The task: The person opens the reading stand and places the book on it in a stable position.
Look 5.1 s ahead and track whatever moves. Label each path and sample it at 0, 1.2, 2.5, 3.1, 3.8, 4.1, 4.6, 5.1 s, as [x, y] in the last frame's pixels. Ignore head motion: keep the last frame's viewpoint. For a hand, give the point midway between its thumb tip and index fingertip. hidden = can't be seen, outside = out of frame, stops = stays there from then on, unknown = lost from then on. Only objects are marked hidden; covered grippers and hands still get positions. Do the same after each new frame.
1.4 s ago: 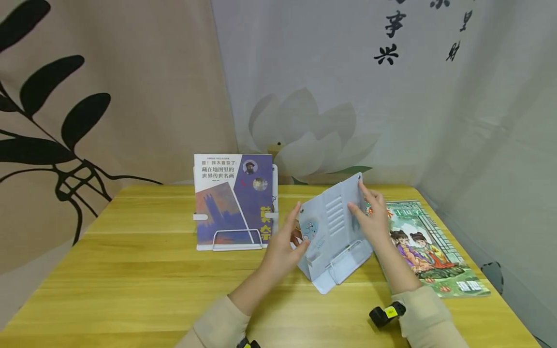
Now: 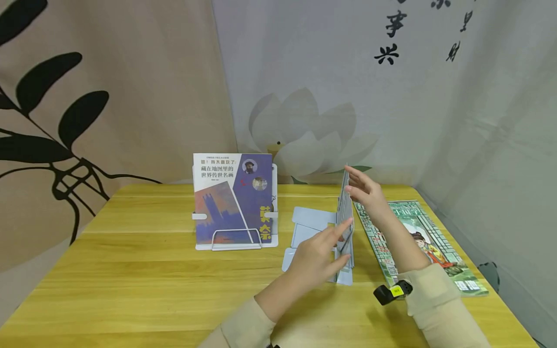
light blue reading stand: [343, 232] [344, 225] [336, 229] [333, 229] [331, 229] [332, 229] [333, 229] [335, 239]
left hand: [346, 238] [304, 249] [301, 246] [300, 246] [302, 247] [302, 245] [320, 239] [321, 243]
right hand: [340, 176] [339, 172] [315, 176] [311, 178] [304, 181] [305, 175] [303, 175] [314, 180]

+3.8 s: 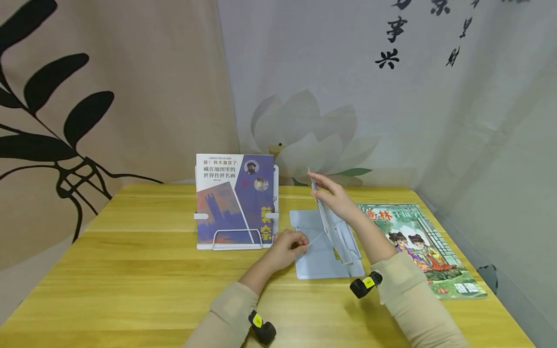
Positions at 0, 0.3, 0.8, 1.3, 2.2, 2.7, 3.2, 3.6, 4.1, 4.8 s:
light blue reading stand: [332, 230] [332, 230] [334, 230] [336, 239] [338, 251] [337, 248] [334, 239] [331, 232] [328, 220] [325, 210]
left hand: [302, 247] [303, 246] [320, 239] [322, 243] [295, 231] [291, 211] [296, 205] [297, 197] [294, 188] [292, 178]
right hand: [306, 182] [306, 176] [304, 176] [315, 182] [344, 201] [357, 208] [358, 204] [356, 198] [351, 188] [347, 179]

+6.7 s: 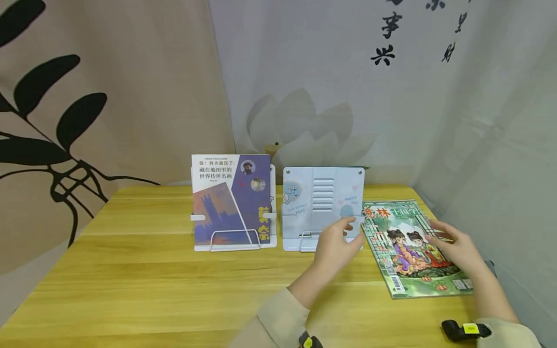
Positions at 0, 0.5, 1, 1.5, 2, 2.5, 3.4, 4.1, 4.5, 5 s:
green illustrated magazine: [414, 246] [414, 246] [414, 246] [415, 248] [414, 248] [419, 243] [422, 224] [399, 217] [379, 225] [359, 225]
left hand: [354, 225] [366, 245] [375, 253] [378, 257] [381, 256] [384, 254] [376, 237] [348, 218] [327, 217] [309, 214]
right hand: [423, 227] [433, 233] [430, 237] [428, 240] [427, 240] [431, 237] [449, 214] [434, 207] [415, 210] [395, 213]

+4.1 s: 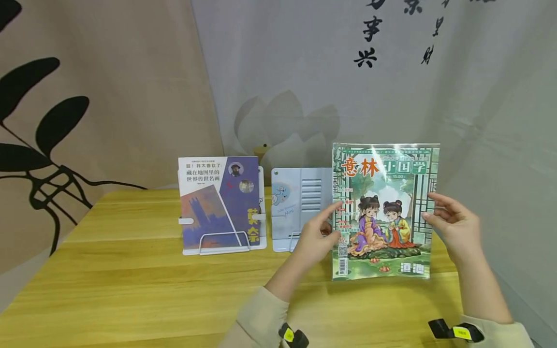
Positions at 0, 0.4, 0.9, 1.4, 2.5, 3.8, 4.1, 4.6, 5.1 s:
green illustrated magazine: [383, 213] [363, 222] [344, 221] [333, 189] [319, 153] [316, 169] [315, 176] [313, 190] [313, 191]
left hand: [336, 217] [314, 216] [297, 214] [284, 184] [273, 150] [274, 165] [274, 171] [275, 182] [277, 181]
right hand: [418, 203] [399, 207] [381, 210] [372, 183] [354, 150] [345, 162] [344, 169] [341, 180] [341, 183]

